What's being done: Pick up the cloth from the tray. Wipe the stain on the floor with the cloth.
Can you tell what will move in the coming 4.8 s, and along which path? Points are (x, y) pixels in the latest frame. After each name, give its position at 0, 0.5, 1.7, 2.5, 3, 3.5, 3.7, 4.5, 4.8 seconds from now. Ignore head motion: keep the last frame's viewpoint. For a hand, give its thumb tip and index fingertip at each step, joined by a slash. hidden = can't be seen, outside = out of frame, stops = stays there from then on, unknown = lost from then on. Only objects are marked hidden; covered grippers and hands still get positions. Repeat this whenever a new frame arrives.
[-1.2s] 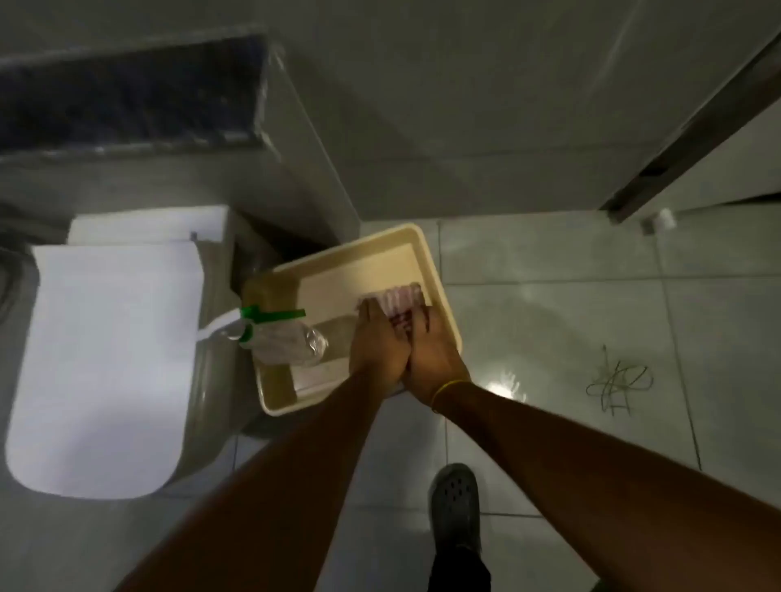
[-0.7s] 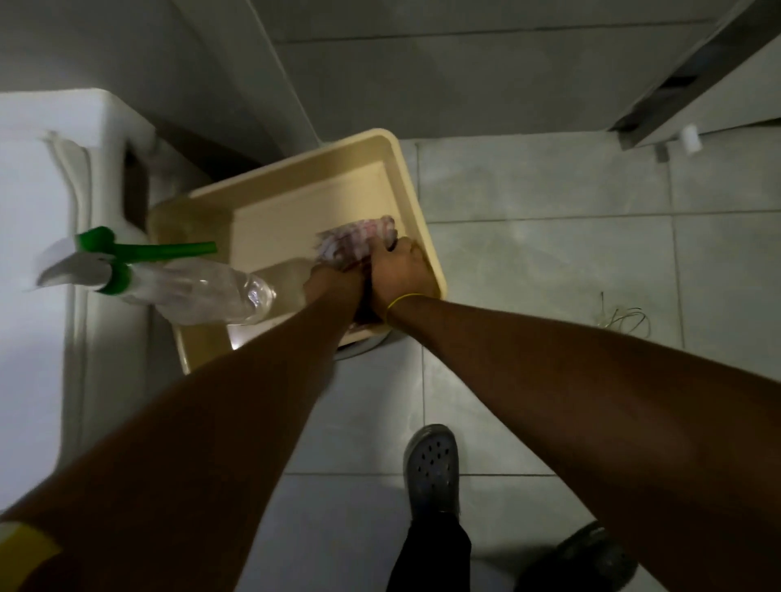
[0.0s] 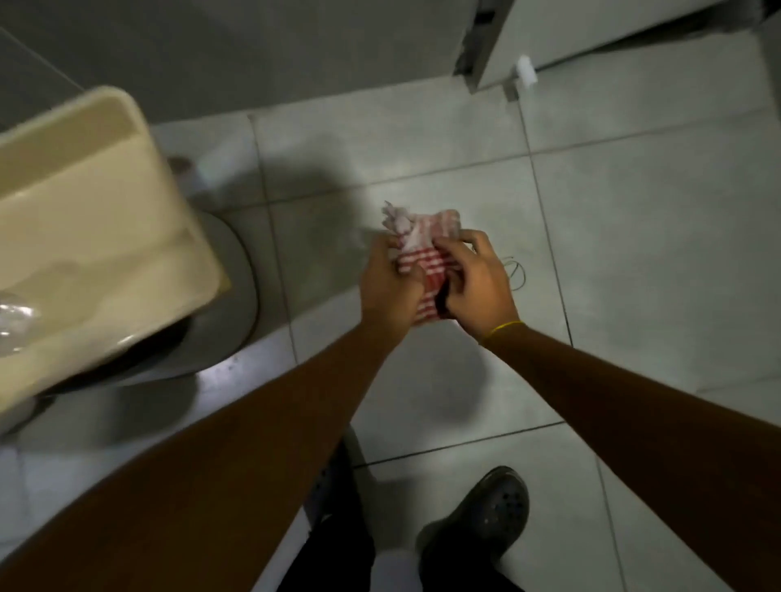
red and white checked cloth: (425, 259) (464, 330) (523, 301) (514, 285) (480, 363) (449, 277) (486, 327) (479, 355) (538, 289)
left hand: (414, 266)/(408, 246) (428, 341)/(411, 312) stops
right hand: (454, 281)/(440, 245) (451, 340)/(473, 310) (499, 303)/(529, 281) (493, 291)/(525, 261) (453, 375)/(478, 343) (429, 292)/(451, 260) (470, 333)/(494, 304) (458, 366)/(485, 336) (515, 291)/(550, 273)

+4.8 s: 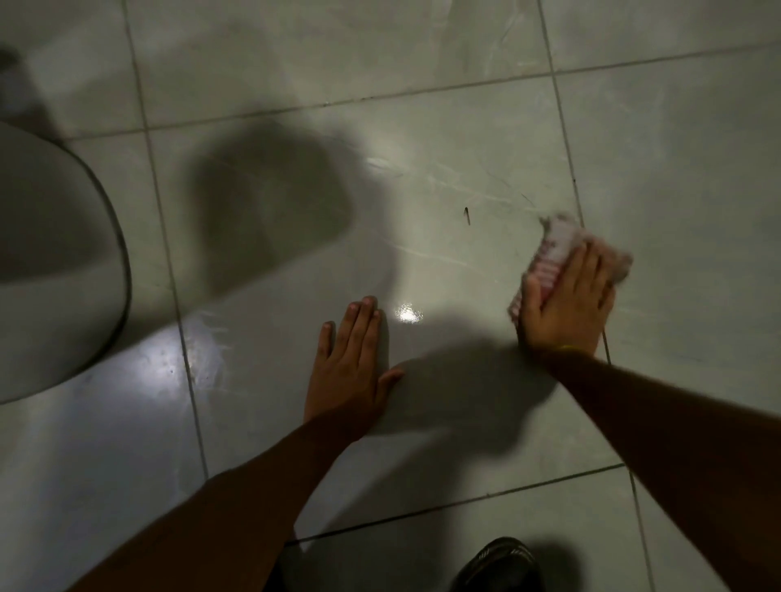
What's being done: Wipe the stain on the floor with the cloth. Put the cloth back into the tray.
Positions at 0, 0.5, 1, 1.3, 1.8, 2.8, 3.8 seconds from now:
red and white checked cloth: (565, 275) (442, 331) (492, 195) (431, 333) (488, 189) (426, 343) hidden
left hand: (395, 359)/(369, 310) (396, 358)/(370, 310) (397, 358)/(371, 311) (395, 358)/(371, 312) (394, 361)/(370, 313) (421, 357)/(403, 357) unknown
right hand: (531, 277)/(580, 251) (442, 379)/(455, 319) (459, 213)/(499, 172) (421, 384)/(435, 326) (457, 206)/(490, 161) (419, 364)/(456, 346) unknown

